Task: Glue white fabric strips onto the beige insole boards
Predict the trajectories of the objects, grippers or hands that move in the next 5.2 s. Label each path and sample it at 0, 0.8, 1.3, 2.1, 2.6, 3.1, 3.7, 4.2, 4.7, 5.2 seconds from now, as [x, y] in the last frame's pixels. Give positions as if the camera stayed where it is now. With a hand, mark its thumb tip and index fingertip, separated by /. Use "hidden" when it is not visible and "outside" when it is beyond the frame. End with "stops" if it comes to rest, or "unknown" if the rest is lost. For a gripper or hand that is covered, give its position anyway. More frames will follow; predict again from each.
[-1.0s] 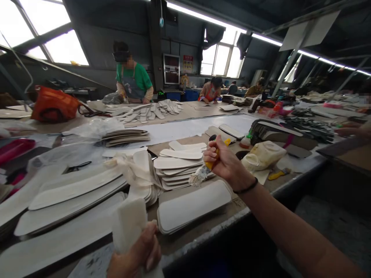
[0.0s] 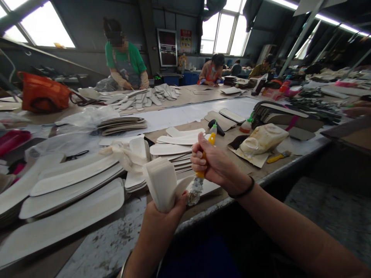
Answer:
yellow-handled glue brush: [202, 168] [231, 176] [264, 176] [283, 191] [336, 197] outside [284, 191] [309, 196] [307, 193] [305, 190]
bunch of white fabric strips: [164, 197] [196, 195] [216, 197] [222, 202] [226, 199] [230, 196] [233, 205] [234, 199] [221, 193] [231, 197]
left hand: [189, 195]/[184, 199] [216, 198]/[210, 207] [237, 194]/[236, 201] [242, 201]/[239, 210] unknown
right hand: [199, 128]/[197, 150] [236, 137]/[235, 152] [266, 148]/[272, 160] [316, 153]/[285, 174] unknown

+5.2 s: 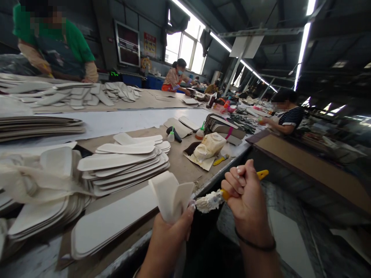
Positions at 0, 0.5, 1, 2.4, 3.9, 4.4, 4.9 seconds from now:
yellow-handled glue brush: [228, 192] [259, 191] [225, 183] [235, 204] outside outside outside
bunch of white fabric strips: [173, 212] [161, 207] [182, 209] [180, 219] hidden hidden outside
left hand: [196, 205]/[195, 209] [181, 204]/[178, 216] [204, 201]/[202, 204] [196, 206]/[195, 212] unknown
right hand: [252, 155]/[242, 175] [281, 154]/[266, 178] [234, 157]/[239, 169] [216, 193]/[212, 195] [238, 274]/[235, 264] unknown

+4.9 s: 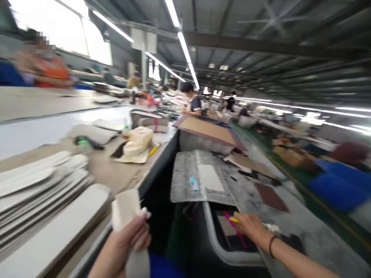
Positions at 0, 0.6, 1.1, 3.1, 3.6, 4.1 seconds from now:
yellow-handled glue brush: [253, 225] [129, 198] [122, 198] [115, 191] [108, 182] [47, 230]
bunch of white fabric strips: [131, 228] outside outside hidden hidden outside
left hand: [143, 213]/[144, 219] [17, 274]/outside outside unknown
right hand: [237, 220]/[235, 223] [111, 205]/[99, 205] [106, 204]/[88, 207] [98, 200]/[97, 202] [101, 158]/[97, 187] [30, 224]/[52, 215]

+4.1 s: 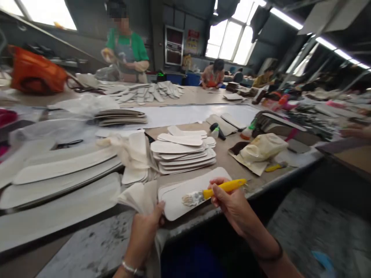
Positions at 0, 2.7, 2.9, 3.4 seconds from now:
yellow-handled glue brush: [213, 192] [227, 181] [205, 195] [173, 200]
bunch of white fabric strips: [145, 208] [140, 204] [140, 203] [131, 226]
long rounded insole board: [193, 192] [190, 187] [191, 186] [188, 187]
left hand: [161, 200]/[158, 220] [161, 195]/[158, 209] [161, 193]/[158, 202] [147, 210]/[156, 216]
right hand: [212, 183]/[213, 182] [223, 180]/[220, 178] [200, 192]/[197, 190] [157, 206]/[162, 207]

